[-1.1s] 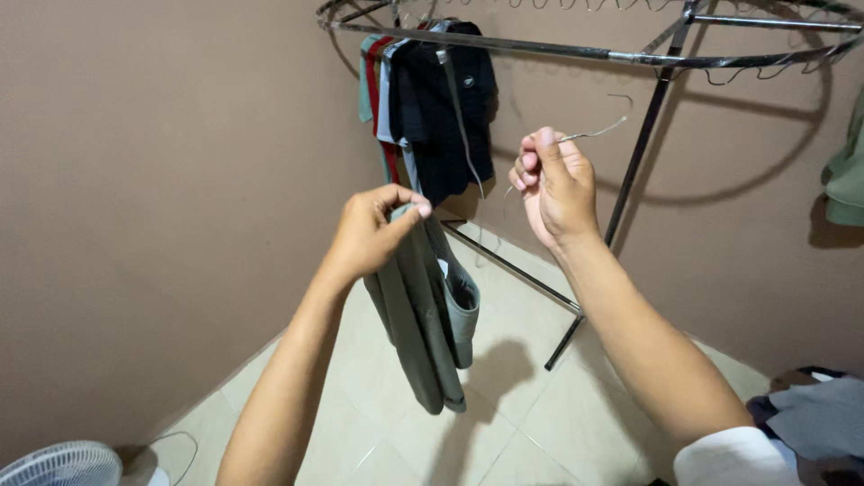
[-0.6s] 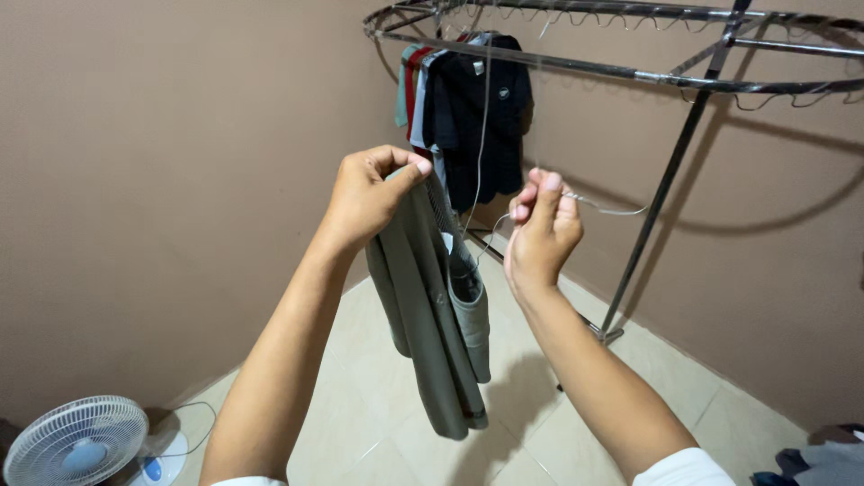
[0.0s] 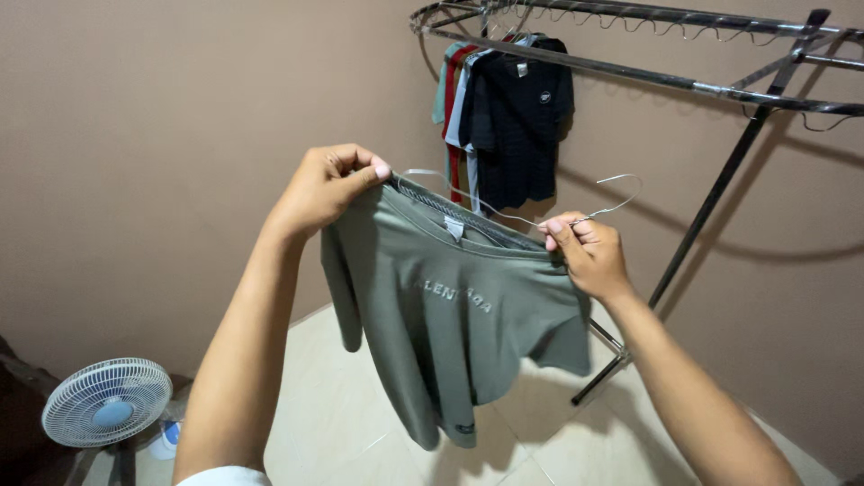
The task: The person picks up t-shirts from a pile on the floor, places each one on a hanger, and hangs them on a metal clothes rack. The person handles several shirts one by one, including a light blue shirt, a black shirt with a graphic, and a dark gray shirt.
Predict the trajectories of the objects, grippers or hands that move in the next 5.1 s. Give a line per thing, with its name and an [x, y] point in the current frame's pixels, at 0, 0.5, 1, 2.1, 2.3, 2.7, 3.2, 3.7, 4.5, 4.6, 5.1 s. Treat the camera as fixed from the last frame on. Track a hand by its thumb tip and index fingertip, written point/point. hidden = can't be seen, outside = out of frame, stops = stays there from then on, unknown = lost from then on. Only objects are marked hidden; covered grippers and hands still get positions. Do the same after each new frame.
gray-green t-shirt: [452, 311] [473, 310] [528, 330] [477, 309] [466, 309] [492, 308] [504, 306] [499, 301] [500, 317] [495, 317] [502, 304]
thin wire hanger: [527, 223] [535, 234] [525, 211] [461, 184] [464, 185] [488, 187] [496, 180] [512, 181] [519, 187] [517, 188] [522, 177]
left hand: [383, 167]/[385, 173] [399, 187]/[398, 191] [446, 211]/[448, 210] [411, 210]/[410, 209] [414, 211]/[413, 206] [415, 227]/[418, 216] [417, 220]/[414, 214] [419, 220]/[425, 199] [381, 239]/[384, 226] [376, 235]/[383, 225] [365, 278]/[367, 264]
right hand: [555, 225]/[544, 232] [557, 227]/[552, 234] [521, 202]/[528, 206] [578, 200]/[566, 196] [568, 203]/[565, 200] [585, 192]/[592, 192] [587, 202]/[589, 194] [579, 198]/[578, 192] [541, 179]/[532, 175] [540, 180]/[531, 177] [546, 169]/[539, 165]

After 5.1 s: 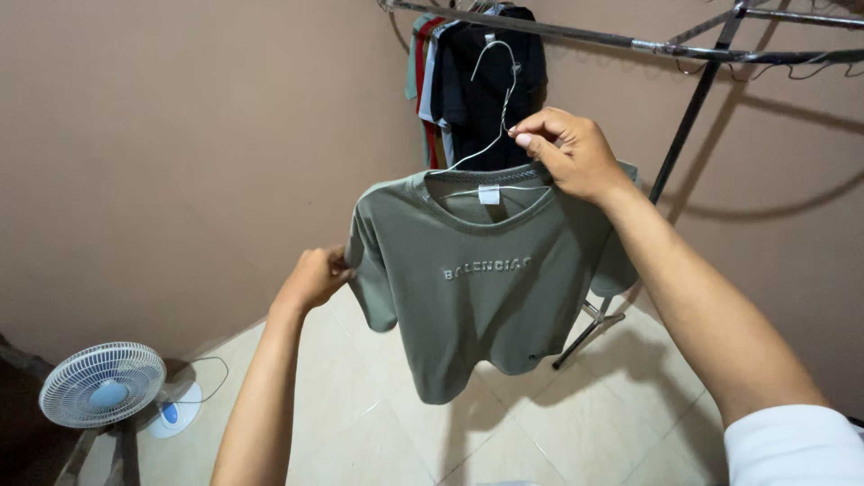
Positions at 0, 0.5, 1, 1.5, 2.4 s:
gray-green t-shirt: [486, 278] [507, 290] [521, 324] [538, 303] [519, 188]
thin wire hanger: [499, 149] [505, 172] [526, 219] [538, 215] [541, 130]
left hand: [347, 262]/[348, 247] [407, 222]/[402, 195] [442, 251]/[442, 240] [445, 280]/[448, 269] [460, 178]/[460, 171]
right hand: [523, 139]/[516, 136] [528, 165]/[524, 159] [546, 210]/[540, 204] [552, 212]/[546, 207] [554, 125]/[550, 121]

